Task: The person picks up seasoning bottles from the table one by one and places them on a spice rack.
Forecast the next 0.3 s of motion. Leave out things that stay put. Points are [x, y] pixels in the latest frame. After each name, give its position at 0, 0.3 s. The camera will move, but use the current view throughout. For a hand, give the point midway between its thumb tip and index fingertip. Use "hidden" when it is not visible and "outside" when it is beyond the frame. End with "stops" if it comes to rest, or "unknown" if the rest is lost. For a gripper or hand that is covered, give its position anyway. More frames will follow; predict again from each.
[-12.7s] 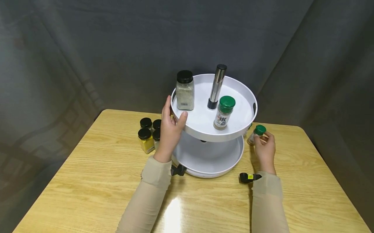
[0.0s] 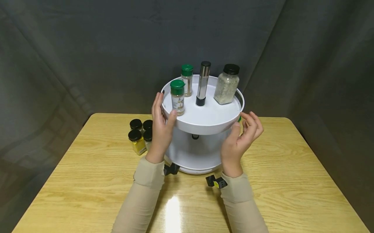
right hand: [243, 118] [255, 115]

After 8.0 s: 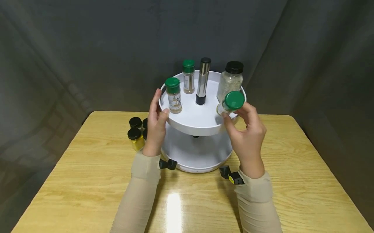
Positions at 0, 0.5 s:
right hand: [234, 108] [233, 100]

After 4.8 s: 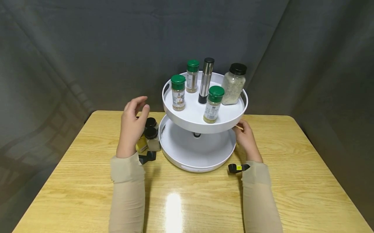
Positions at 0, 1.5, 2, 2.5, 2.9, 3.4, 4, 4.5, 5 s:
black-capped jar of brown spice: [136, 123] [136, 123] [139, 124] [138, 123] [138, 121] [137, 121] [133, 118] [136, 113] [135, 107]
left hand: [147, 101] [134, 121] [136, 123] [137, 122] [137, 121] [136, 120] [131, 116] [133, 108] [131, 102]

